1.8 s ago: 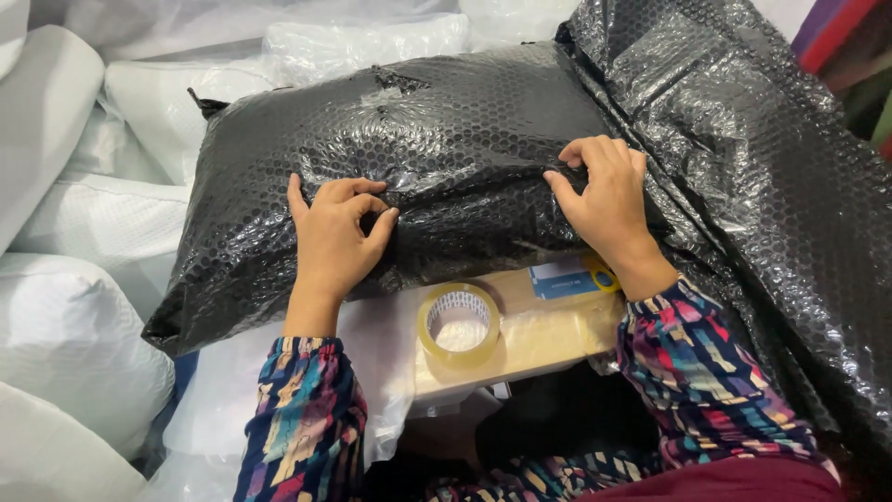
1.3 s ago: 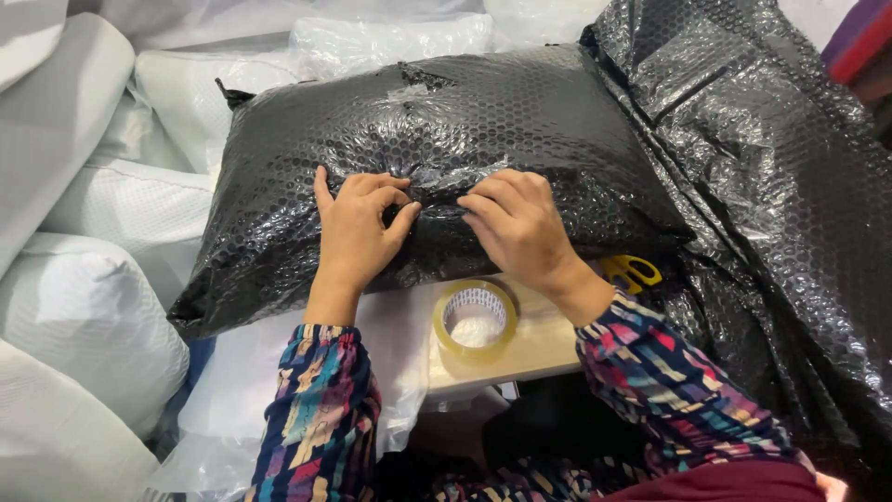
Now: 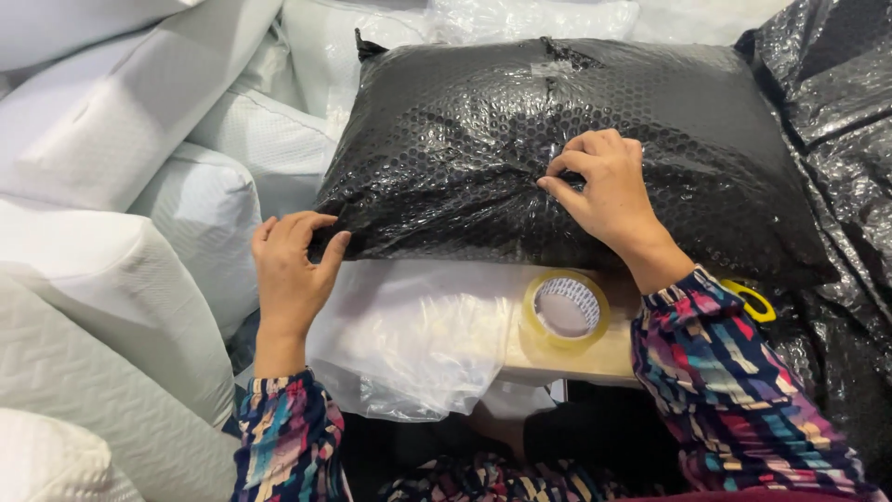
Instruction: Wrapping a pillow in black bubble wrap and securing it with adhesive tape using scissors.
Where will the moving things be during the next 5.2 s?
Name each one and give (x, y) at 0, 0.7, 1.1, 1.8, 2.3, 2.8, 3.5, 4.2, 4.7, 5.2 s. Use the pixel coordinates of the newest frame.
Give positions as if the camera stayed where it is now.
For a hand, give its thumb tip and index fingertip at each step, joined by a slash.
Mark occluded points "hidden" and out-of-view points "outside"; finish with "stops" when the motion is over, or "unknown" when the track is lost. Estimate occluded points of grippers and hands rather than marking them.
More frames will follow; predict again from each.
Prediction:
roll of clear adhesive tape: (566, 311) (566, 311) (566, 311) (566, 311) (566, 311) (566, 311) (559, 313) (600, 304) (598, 309) (577, 325)
left hand: (351, 233)/(336, 224) (338, 193)/(333, 194) (344, 198)/(351, 197) (339, 193)/(335, 183) (377, 203)/(377, 191) (596, 204)/(593, 156) (601, 223)/(586, 230) (610, 276)/(601, 262) (609, 226)/(610, 201) (562, 199)/(557, 185)
right hand: (545, 180)/(552, 181) (546, 176)/(551, 176) (548, 177)/(554, 178) (547, 178)/(551, 179) (543, 180)/(546, 174) (562, 190)/(561, 148) (587, 305)/(595, 312) (624, 301)/(639, 284) (624, 304)/(634, 286) (607, 311)/(607, 291)

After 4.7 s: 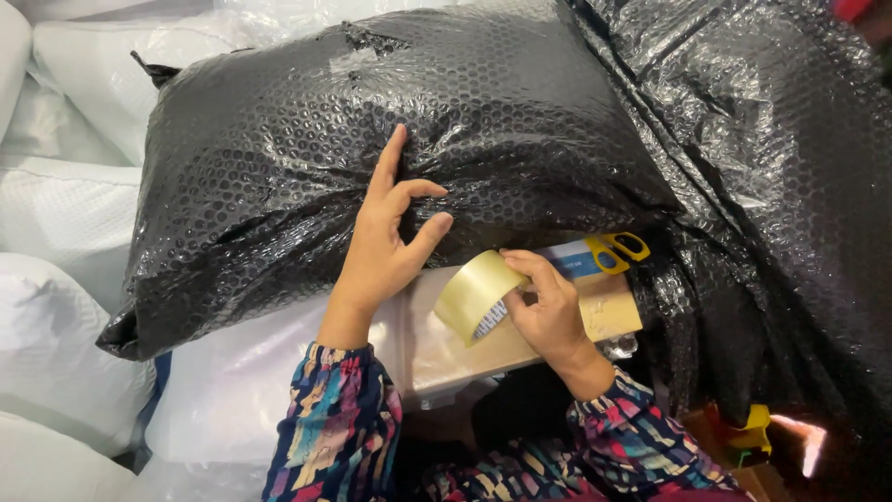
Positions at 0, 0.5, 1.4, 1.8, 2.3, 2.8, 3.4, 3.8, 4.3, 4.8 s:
pillow wrapped in black bubble wrap: (387, 156) (391, 163) (384, 177) stops
roll of clear adhesive tape: (479, 297) (464, 320) (426, 361) (387, 386) (381, 396) stops
left hand: (451, 218)/(446, 190) (391, 207)/(379, 195) (434, 414)/(392, 345) (415, 423)/(368, 360) (420, 424)/(364, 368) (419, 415)/(356, 366) (397, 432)/(363, 368) (388, 429)/(365, 374) (373, 410)/(363, 369) (376, 412)/(361, 364)
right hand: (505, 281)/(505, 262) (491, 294)/(484, 275) (464, 324)/(467, 307) (441, 357)/(415, 275) (427, 400)/(398, 378) (406, 387)/(390, 372) (419, 369)/(376, 359) (422, 384)/(375, 374) (415, 402)/(386, 381) (411, 398)/(403, 388)

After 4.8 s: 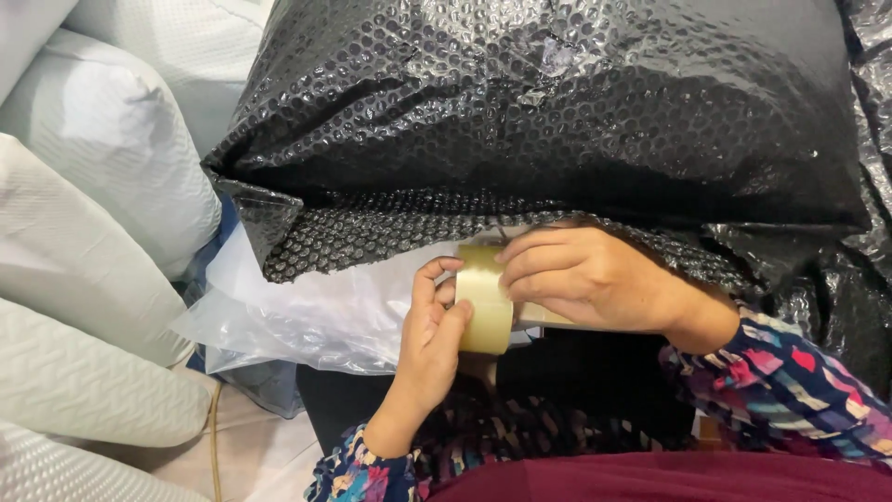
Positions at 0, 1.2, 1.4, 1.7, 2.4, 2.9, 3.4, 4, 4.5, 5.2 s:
roll of clear adhesive tape: (484, 298) (483, 298) (484, 299) (486, 298) (487, 298) (510, 305) (509, 318) stops
left hand: (463, 312)/(461, 262) (473, 324)/(459, 257) (476, 326)/(461, 259) (478, 326)/(462, 260) (510, 341)/(473, 272) (531, 336)/(499, 274) (510, 352)/(495, 283) (515, 343)/(487, 276) (517, 350)/(492, 282) (505, 304)/(498, 283)
right hand: (521, 309)/(516, 296) (520, 311)/(507, 296) (523, 306)/(516, 300) (525, 301)/(513, 293) (516, 305)/(507, 294) (512, 292)/(502, 282) (534, 256)/(522, 260) (521, 306)/(512, 294) (526, 290)/(516, 281) (515, 286)/(507, 277)

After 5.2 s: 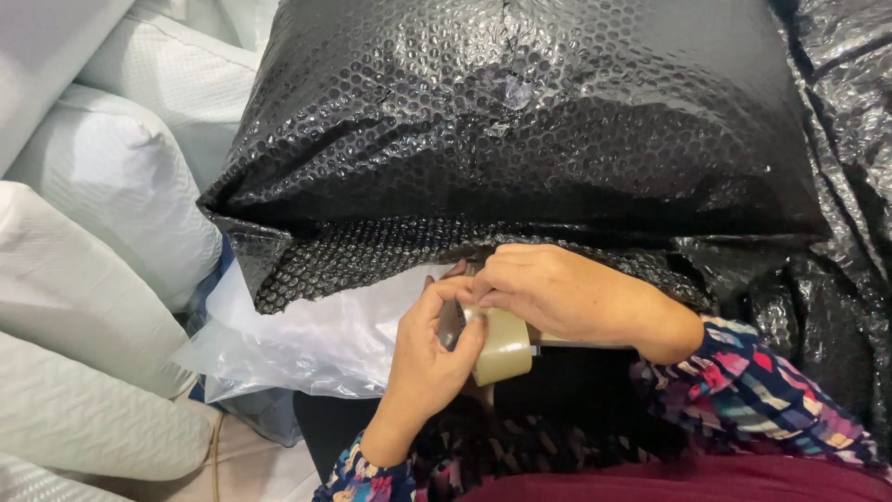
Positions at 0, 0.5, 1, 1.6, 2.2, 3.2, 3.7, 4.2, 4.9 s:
roll of clear adhesive tape: (491, 335) (477, 329) (473, 323) (477, 323) (483, 323) (470, 323) stops
left hand: (481, 324)/(475, 304) (467, 321)/(467, 318) (465, 324)/(463, 318) (474, 328)/(470, 323) (479, 328)/(473, 326) (463, 327)/(459, 323) (464, 328)/(462, 324) (464, 324)/(460, 322) (459, 320)/(457, 316)
right hand: (488, 307)/(480, 298) (513, 324)/(497, 309) (504, 330)/(493, 319) (506, 331)/(492, 316) (498, 324)/(497, 313) (511, 330)/(499, 321) (512, 329)/(499, 317) (506, 335)/(490, 312) (497, 331)/(485, 308)

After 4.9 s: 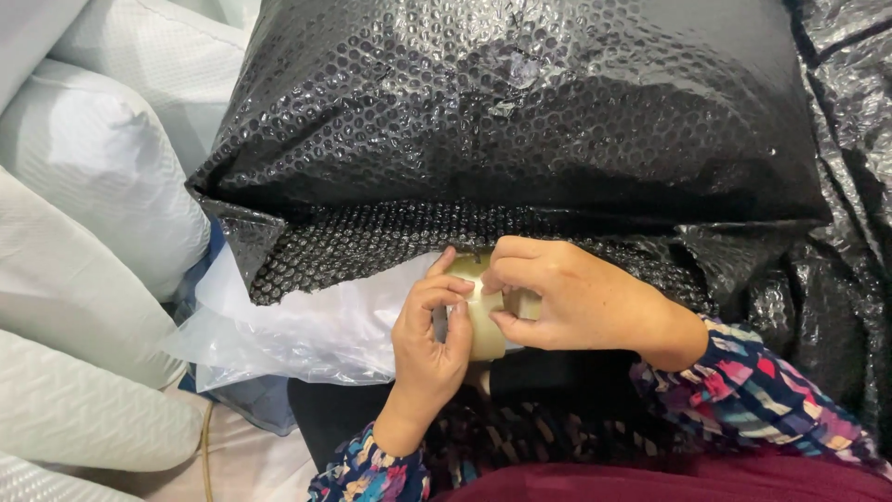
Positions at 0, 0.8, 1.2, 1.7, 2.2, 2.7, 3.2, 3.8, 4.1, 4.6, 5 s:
right hand: (505, 317)/(492, 293) (513, 319)/(496, 295) (507, 312)/(497, 295) (503, 306)/(495, 295) (509, 309)/(499, 298) (506, 314)/(497, 297) (504, 300)/(492, 291) (496, 308)/(499, 299) (505, 295)/(495, 299) (500, 302)/(515, 305) (500, 291)/(509, 290)

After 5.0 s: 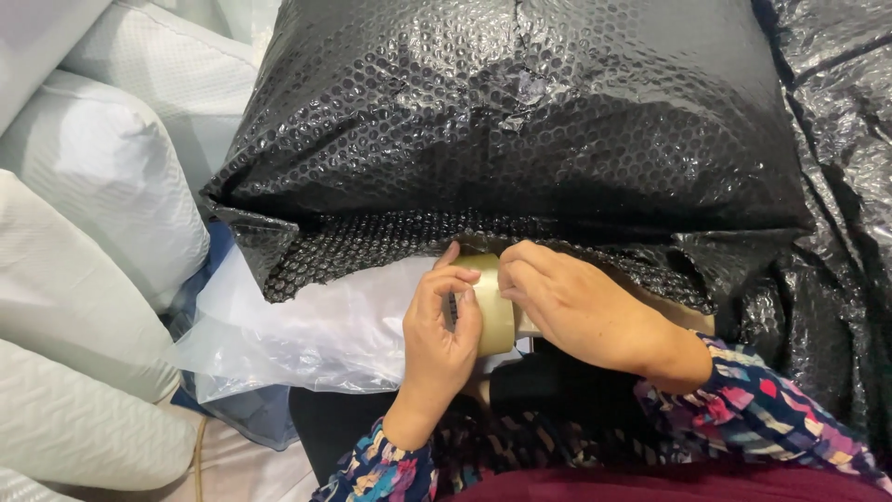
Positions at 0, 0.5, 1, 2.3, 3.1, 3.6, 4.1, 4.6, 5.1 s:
right hand: (505, 286)/(513, 286) (504, 299)/(514, 305) (500, 285)/(509, 287) (501, 290)/(515, 296) (507, 302)/(514, 304) (497, 293)/(507, 292) (511, 303)/(506, 301) (501, 302)/(502, 296) (512, 274)/(501, 273)

